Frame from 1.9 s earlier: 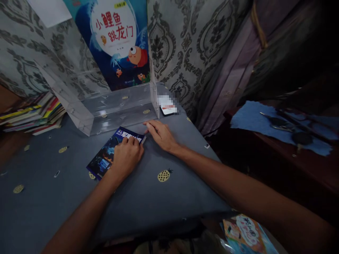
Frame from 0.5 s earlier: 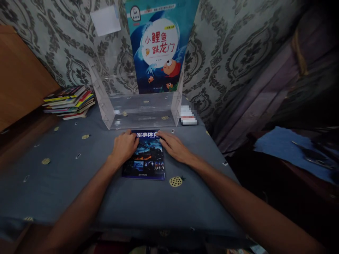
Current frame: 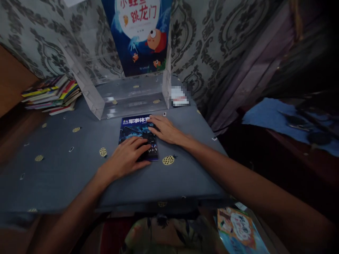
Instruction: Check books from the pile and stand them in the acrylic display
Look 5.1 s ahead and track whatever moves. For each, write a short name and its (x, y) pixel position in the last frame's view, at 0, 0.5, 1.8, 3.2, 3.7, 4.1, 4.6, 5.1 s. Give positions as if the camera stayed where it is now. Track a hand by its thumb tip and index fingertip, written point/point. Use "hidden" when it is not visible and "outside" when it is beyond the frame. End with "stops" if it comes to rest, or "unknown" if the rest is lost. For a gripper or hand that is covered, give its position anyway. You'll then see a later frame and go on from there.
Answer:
dark blue book with white title: (138, 138) (138, 137) (138, 138) (136, 135) (135, 124) (141, 129) (141, 128) (142, 125)
left hand: (150, 160)/(151, 147) (148, 158)/(151, 152) (130, 128)/(129, 121) (120, 120)/(123, 120) (109, 101)/(124, 108) (122, 118)/(125, 115) (127, 124)/(130, 117) (131, 124)/(134, 117)
right hand: (149, 128)/(145, 122) (146, 135)/(144, 122) (142, 126)/(143, 117) (144, 124)/(145, 114) (151, 101)/(144, 105) (157, 117)/(155, 102) (155, 115)/(150, 107) (157, 119)/(156, 107)

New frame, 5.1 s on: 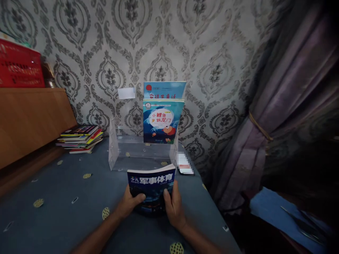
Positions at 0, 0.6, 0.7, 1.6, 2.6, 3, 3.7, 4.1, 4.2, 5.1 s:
dark blue book with white title: (151, 193) (153, 193) (153, 195) (150, 195) (156, 142) (163, 133) (170, 187) (188, 204) (195, 221) (179, 181)
left hand: (144, 193)/(145, 180) (147, 203)/(151, 187) (146, 204)/(151, 188) (141, 202)/(145, 190) (148, 142)/(145, 136) (151, 136)/(148, 132) (152, 182)/(145, 183) (153, 206)/(159, 197) (146, 217)/(159, 203) (144, 179)/(159, 171)
right hand: (165, 189)/(165, 176) (171, 197)/(165, 194) (172, 198)/(166, 195) (171, 200)/(168, 204) (175, 148)/(170, 145) (184, 138)/(178, 134) (181, 179)/(190, 184) (210, 203)/(212, 220) (226, 213)/(225, 237) (208, 186)/(188, 182)

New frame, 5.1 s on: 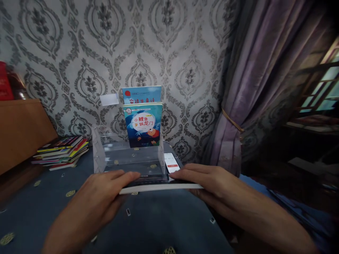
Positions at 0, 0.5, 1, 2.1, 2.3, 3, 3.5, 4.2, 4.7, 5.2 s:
dark blue book with white title: (158, 183) (147, 139) (146, 141) (148, 146) (147, 144) (147, 144) (148, 144) (147, 144) (146, 145) (149, 143)
left hand: (125, 187)/(141, 176) (128, 143)/(125, 149) (130, 140)/(127, 143) (135, 141)/(134, 141) (134, 143)/(134, 144) (133, 143)/(134, 146) (133, 144)/(134, 147) (133, 143)/(132, 145) (132, 142)/(132, 143) (107, 154)/(109, 157)
right hand: (182, 183)/(166, 183) (166, 136)/(160, 133) (161, 135)/(157, 131) (162, 138)/(158, 133) (163, 138)/(160, 131) (162, 139)/(158, 132) (163, 140)/(158, 135) (163, 140)/(159, 136) (164, 138)/(162, 135) (120, 168)/(130, 178)

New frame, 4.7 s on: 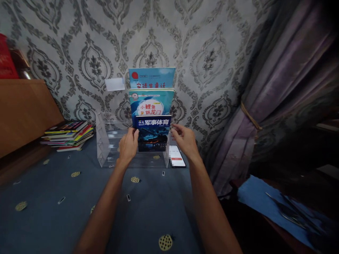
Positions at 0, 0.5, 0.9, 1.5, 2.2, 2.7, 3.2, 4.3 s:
black and pink book: (65, 126) (65, 126) (65, 126) (67, 125) (61, 128) (59, 130) (56, 142) (56, 167)
left hand: (137, 131)/(137, 132) (111, 141)/(113, 144) (78, 138)/(77, 137) (82, 129)/(78, 129) (69, 130)/(67, 132) (62, 138)/(64, 134) (57, 156)/(61, 146) (59, 176)/(63, 167)
right hand: (172, 129)/(170, 126) (123, 156)/(133, 167) (100, 210)/(105, 213) (97, 215)/(107, 215) (98, 210)/(107, 212) (99, 210)/(108, 212) (99, 209)/(107, 211) (99, 212)/(105, 214)

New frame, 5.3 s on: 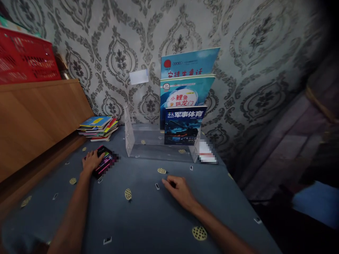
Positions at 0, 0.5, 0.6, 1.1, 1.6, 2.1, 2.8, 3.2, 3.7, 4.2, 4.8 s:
black and pink book: (103, 162) (103, 169) (104, 171) (108, 180) (120, 193) (151, 200) (181, 196) stops
right hand: (162, 179)/(172, 188) (162, 179)/(172, 189) (163, 180)/(172, 189) (167, 177)/(177, 188) (179, 173)/(186, 184) (179, 174)/(187, 186) (183, 173)/(181, 174) (182, 175)/(178, 174) (182, 176)/(176, 170) (181, 176)/(177, 170) (184, 175)/(181, 170)

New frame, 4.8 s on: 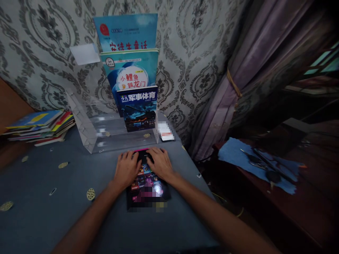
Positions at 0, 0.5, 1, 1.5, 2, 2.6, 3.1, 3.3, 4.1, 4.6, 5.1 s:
black and pink book: (146, 176) (146, 176) (140, 175) (141, 174) (140, 172) (139, 172) (141, 174) (140, 174) (140, 168) stops
left hand: (139, 159)/(139, 156) (139, 160)/(136, 158) (136, 158)/(135, 156) (137, 158)/(139, 152) (151, 162)/(152, 153) (151, 162)/(153, 155) (160, 209)/(162, 169) (161, 202)/(162, 166) (159, 186)/(160, 161) (150, 159)/(151, 150) (150, 159)/(151, 151)
right hand: (148, 157)/(145, 153) (150, 156)/(147, 152) (150, 155)/(148, 153) (156, 152)/(149, 148) (157, 151)/(150, 147) (158, 150)/(151, 146) (158, 151)/(151, 146) (158, 151)/(151, 147) (158, 151)/(151, 147) (157, 152)/(149, 144) (158, 153)/(149, 145)

